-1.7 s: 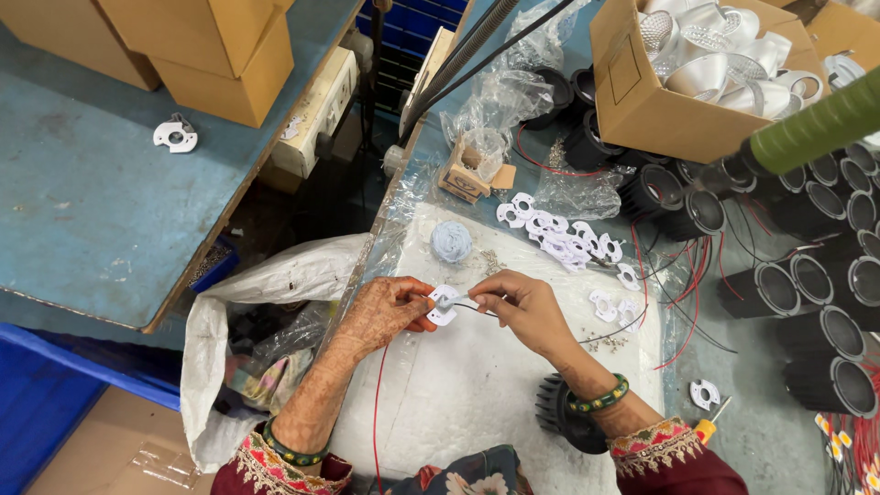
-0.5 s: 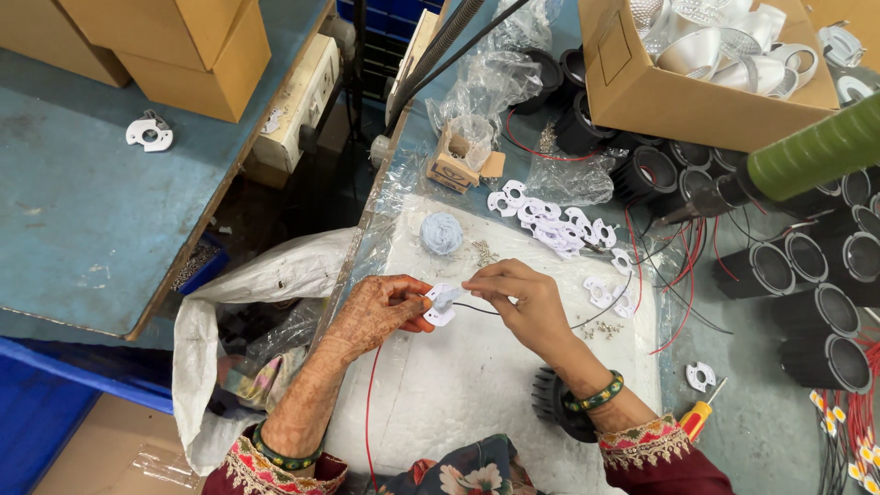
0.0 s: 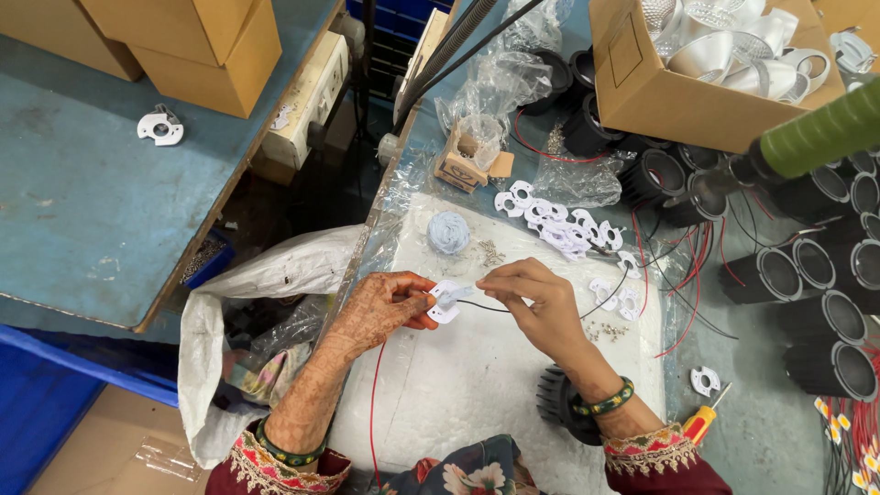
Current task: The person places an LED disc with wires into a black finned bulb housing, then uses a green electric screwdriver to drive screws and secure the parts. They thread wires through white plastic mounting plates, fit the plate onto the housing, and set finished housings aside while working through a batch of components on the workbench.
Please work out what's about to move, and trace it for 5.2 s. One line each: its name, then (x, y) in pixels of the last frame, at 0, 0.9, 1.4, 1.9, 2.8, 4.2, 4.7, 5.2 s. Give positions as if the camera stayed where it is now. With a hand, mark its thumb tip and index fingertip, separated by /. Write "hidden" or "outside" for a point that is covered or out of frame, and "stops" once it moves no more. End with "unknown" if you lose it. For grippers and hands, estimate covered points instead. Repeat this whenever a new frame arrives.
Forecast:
white LED mounting plate with wires: (444, 302) (449, 309) (448, 302) (449, 306) (446, 303) (449, 325) (496, 327) (592, 400)
thin metal paste applicator: (466, 289) (467, 295) (474, 299) (471, 292) (465, 286) (461, 247) hidden hidden
left hand: (428, 302)/(436, 293) (435, 307)/(442, 299) (434, 301)/(440, 295) (435, 304)/(442, 296) (435, 300)/(441, 292) (436, 321)/(443, 315) (479, 326)/(488, 312) (577, 403)/(589, 381)
right hand: (495, 293)/(482, 284) (482, 296)/(477, 285) (489, 297)/(485, 288) (491, 293)/(485, 283) (490, 289)/(484, 280) (475, 262)/(472, 244) (539, 348)/(540, 326) (609, 418)/(606, 404)

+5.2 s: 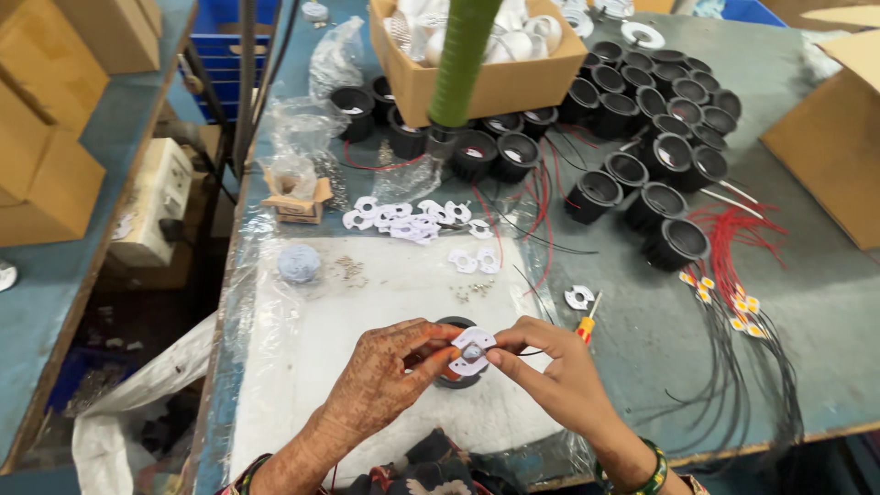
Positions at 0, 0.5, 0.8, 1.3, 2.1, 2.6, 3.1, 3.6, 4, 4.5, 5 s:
white LED mounting plate with wires: (470, 351) (480, 363) (471, 356) (454, 359) (457, 360) (454, 359) (454, 359) (461, 370) (466, 379) (471, 391) (472, 387)
black finned bulb housing: (454, 355) (454, 355) (454, 355) (454, 355) (451, 354) (448, 355) (448, 355) (460, 367) (466, 380) (471, 391) (472, 388)
left hand: (453, 357)/(461, 335) (462, 368)/(471, 352) (452, 364)/(464, 345) (421, 372)/(447, 363) (435, 389)/(439, 377) (442, 406)/(442, 375) (438, 407)/(447, 368) (438, 403)/(453, 374) (446, 418)/(460, 388) (449, 431)/(465, 404) (450, 423)/(466, 400)
right hand: (491, 359)/(489, 350) (499, 371)/(498, 367) (492, 362)/(489, 356) (482, 344)/(464, 348) (461, 338)/(458, 330) (488, 340)/(496, 333) (471, 393)/(469, 317) (453, 405)/(468, 348) (461, 416)/(479, 359) (460, 429)/(481, 376) (467, 426)/(486, 372)

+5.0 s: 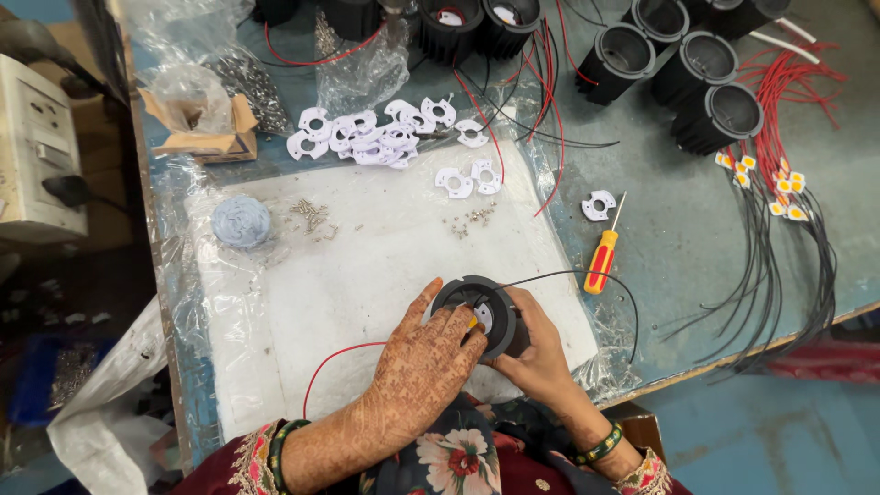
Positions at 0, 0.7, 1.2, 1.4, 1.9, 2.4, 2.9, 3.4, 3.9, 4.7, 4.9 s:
black finned bulb housing: (480, 318) (479, 305) (479, 299) (480, 305) (483, 311) (482, 315) (484, 314) stops
green electric screwdriver: outside outside outside outside (637, 41) (606, 136) (591, 154) (595, 158) (712, 138) (684, 246) (675, 247)
left hand: (460, 358)/(474, 332) (462, 346)/(476, 325) (464, 333)/(478, 315) (465, 340)/(480, 321) (467, 349)/(479, 333) (467, 355)/(478, 341) (468, 354)/(479, 340) (468, 354)/(480, 338) (468, 350)/(480, 335) stops
right hand: (478, 353)/(493, 295) (566, 265)/(566, 260) outside outside (673, 106)/(556, 73) (616, 184)/(548, 133) (608, 199)/(543, 145) (611, 206)/(549, 146) (768, 214)/(631, 141) (719, 308)/(596, 232) (709, 311)/(587, 238)

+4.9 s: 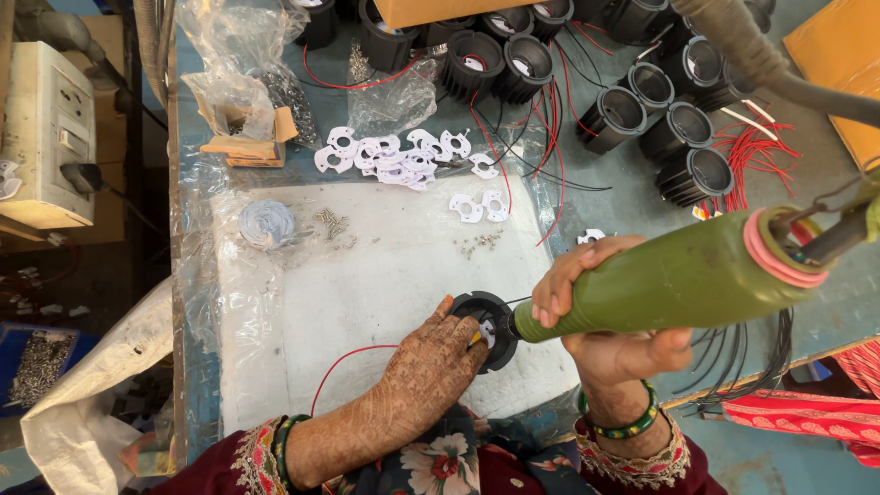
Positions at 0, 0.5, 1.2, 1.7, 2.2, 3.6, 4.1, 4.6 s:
white LED mounting plate with wires: (485, 333) (488, 332) (488, 336) (488, 331) (490, 334) (472, 331) (475, 365) (470, 357)
black finned bulb housing: (483, 330) (483, 329) (483, 333) (485, 328) (487, 330) (477, 325) (484, 364) (477, 353)
green electric screwdriver: (674, 279) (661, 279) (659, 299) (725, 202) (611, 172) (720, 294) (760, 307) (771, 313)
left hand: (467, 366)/(479, 350) (466, 364)/(478, 351) (469, 373)/(479, 355) (469, 363)/(479, 347) (469, 367)/(479, 351) (466, 386)/(480, 283) (454, 381)/(508, 315) (461, 348)/(458, 311)
right hand: (698, 337)/(590, 268) (684, 331)/(586, 260) (681, 355)/(579, 279) (779, 268)/(652, 193) (630, 207)/(571, 160) (762, 362)/(617, 280) (815, 385)/(652, 288) (841, 387)/(664, 300)

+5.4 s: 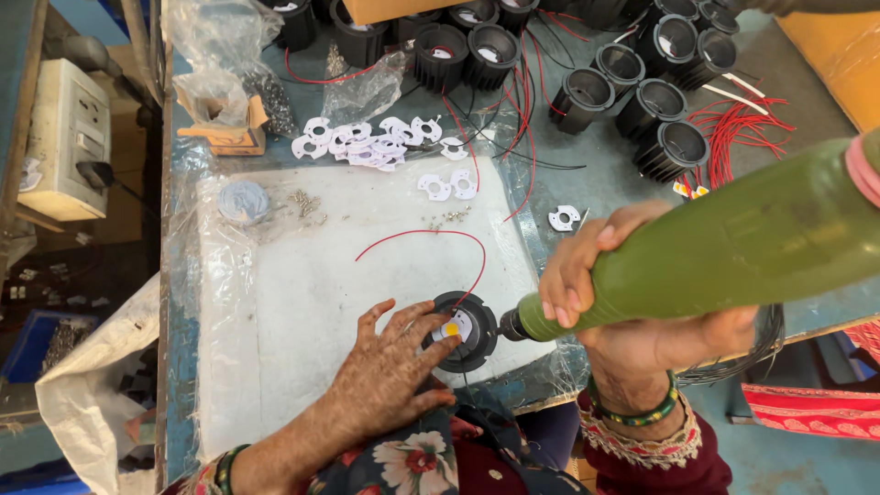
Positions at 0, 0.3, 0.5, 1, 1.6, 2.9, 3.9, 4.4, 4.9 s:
green electric screwdriver: (715, 247) (699, 256) (673, 259) (653, 242) (652, 250) (661, 250) (685, 230) (711, 237) (699, 238)
left hand: (449, 399)/(454, 338) (445, 391)/(462, 340) (443, 386)/(466, 339) (441, 392)/(469, 339) (444, 383)/(468, 349) (459, 382)/(455, 315) (456, 340)/(454, 317) (459, 339)/(452, 312) (457, 336)/(454, 327)
right hand: (768, 316)/(610, 253) (738, 327)/(596, 253) (710, 320)/(584, 252) (691, 298)/(572, 235) (690, 307)/(573, 243) (691, 309)/(574, 242) (750, 291)/(605, 235) (770, 296)/(622, 240) (772, 298)/(622, 237)

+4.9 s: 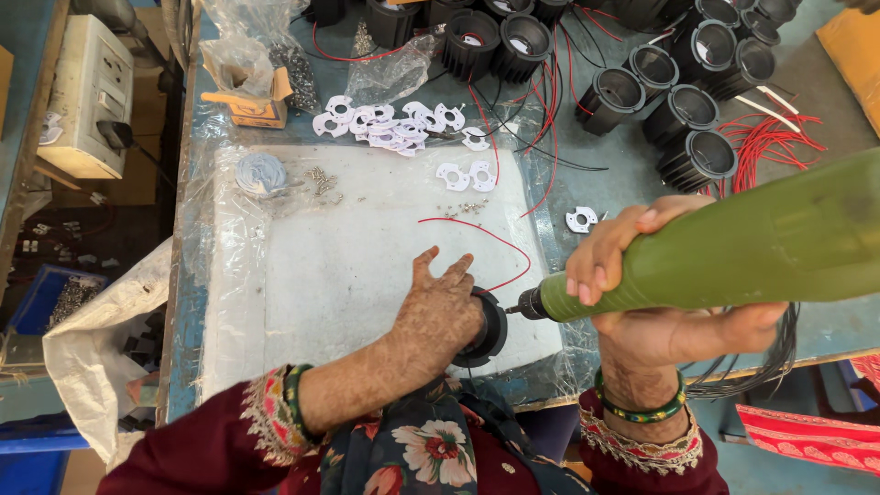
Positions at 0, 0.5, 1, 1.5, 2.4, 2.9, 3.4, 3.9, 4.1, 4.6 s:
green electric screwdriver: (729, 250) (736, 250) (739, 252) (742, 252) (747, 251) (744, 255) (729, 265) (722, 262) (732, 267) (753, 262)
left hand: (462, 329)/(460, 320) (465, 342)/(466, 308) (462, 342)/(471, 301) (465, 328)/(465, 311) (465, 350)/(475, 315) (472, 354)/(471, 329) (479, 355)/(474, 324) (481, 357)/(474, 326) (485, 348)/(485, 319) (499, 336)/(502, 322)
right hand: (802, 319)/(646, 243) (811, 321)/(649, 246) (807, 321)/(651, 244) (811, 319)/(652, 245) (816, 319)/(653, 245) (821, 324)/(655, 249) (774, 335)/(643, 245) (771, 326)/(641, 244) (799, 334)/(649, 256) outside/(679, 250)

